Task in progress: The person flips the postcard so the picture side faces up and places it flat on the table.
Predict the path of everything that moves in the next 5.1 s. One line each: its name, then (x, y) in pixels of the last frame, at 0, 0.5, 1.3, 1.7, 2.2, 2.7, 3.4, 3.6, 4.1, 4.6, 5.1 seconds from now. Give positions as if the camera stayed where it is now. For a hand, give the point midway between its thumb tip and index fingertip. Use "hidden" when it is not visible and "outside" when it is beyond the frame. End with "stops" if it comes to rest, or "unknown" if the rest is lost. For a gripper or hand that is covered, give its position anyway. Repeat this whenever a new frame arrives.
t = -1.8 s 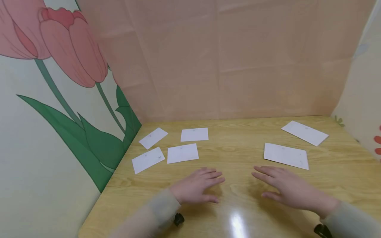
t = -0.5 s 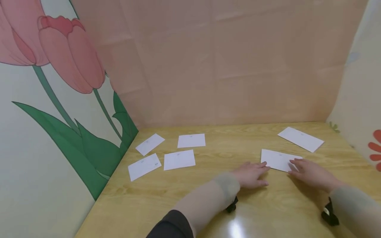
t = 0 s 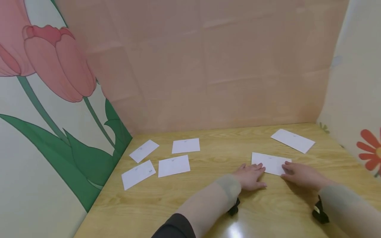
blue-bordered postcard: (272, 165) (261, 168) (243, 174) (235, 178) (226, 185) (224, 189) stops
left hand: (275, 178) (259, 175) (241, 175) (233, 181) (224, 188) unknown
right hand: (290, 172) (279, 176) (261, 180) (253, 184) (245, 189) (242, 188) stops

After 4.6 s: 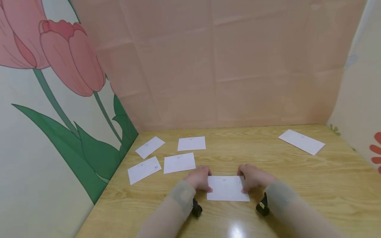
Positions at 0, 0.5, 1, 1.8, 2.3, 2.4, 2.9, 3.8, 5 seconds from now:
blue-bordered postcard: (227, 188) (227, 187) (227, 186) (228, 173) (226, 168) (226, 166) (225, 164) stops
left hand: (219, 184) (218, 184) (218, 179) (219, 174) (217, 170) (216, 169) (215, 165) (215, 163) (217, 162)
right hand: (247, 184) (248, 185) (247, 177) (251, 164) (250, 164) (249, 164) (250, 162) stops

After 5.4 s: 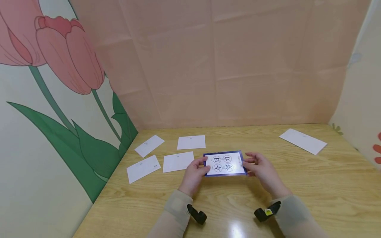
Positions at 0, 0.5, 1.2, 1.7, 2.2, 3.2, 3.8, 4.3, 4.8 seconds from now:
blue-bordered postcard: (225, 163) (226, 167) (226, 174) (227, 175) (227, 176) (227, 178) (229, 183) (230, 187) (233, 185)
left hand: (217, 162) (215, 163) (217, 170) (217, 172) (217, 172) (224, 182) (221, 179) (225, 178) (236, 181)
right hand: (251, 158) (249, 163) (248, 172) (249, 174) (249, 175) (246, 183) (247, 197) (243, 207) (234, 212)

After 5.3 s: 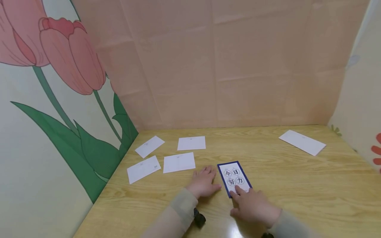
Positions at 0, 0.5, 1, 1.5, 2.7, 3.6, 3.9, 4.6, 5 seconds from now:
blue-bordered postcard: (235, 178) (245, 163) (252, 150) (253, 145) (255, 142) stops
dark teal postcard: (179, 163) (179, 162) (186, 165) (207, 174) (224, 183) stops
left hand: (226, 177) (194, 170) (197, 177) (217, 190) (234, 202) (227, 191) (220, 181) stops
right hand: (237, 202) (247, 182) (252, 165) (254, 158) (253, 156) (242, 181) stops

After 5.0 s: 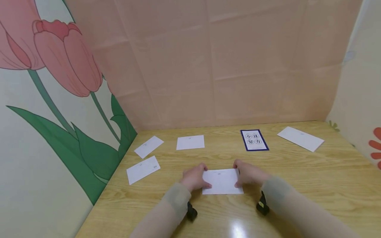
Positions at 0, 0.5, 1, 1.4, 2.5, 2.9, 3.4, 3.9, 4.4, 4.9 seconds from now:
dark teal postcard: (223, 181) (223, 180) (222, 175) (222, 174) (221, 167) (222, 167) (222, 168) (222, 169) (222, 172) (223, 177)
left hand: (216, 179) (214, 175) (213, 177) (212, 177) (211, 169) (211, 168) (212, 167) (212, 168) stops
right hand: (240, 178) (241, 175) (244, 174) (245, 173) (246, 166) (247, 166) (247, 168) (247, 165) (245, 166) (245, 171)

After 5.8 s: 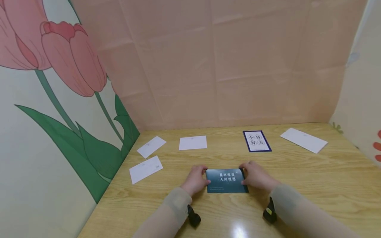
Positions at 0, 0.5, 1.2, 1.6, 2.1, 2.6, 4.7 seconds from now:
dark teal postcard: (227, 180) (227, 181) (227, 181) (226, 180) (227, 175) (228, 169) (227, 147)
left hand: (216, 176) (216, 175) (216, 175) (223, 183) (233, 193) (235, 188) (233, 158)
right hand: (247, 176) (244, 178) (236, 200) (236, 199) (240, 188) (279, 160) unknown

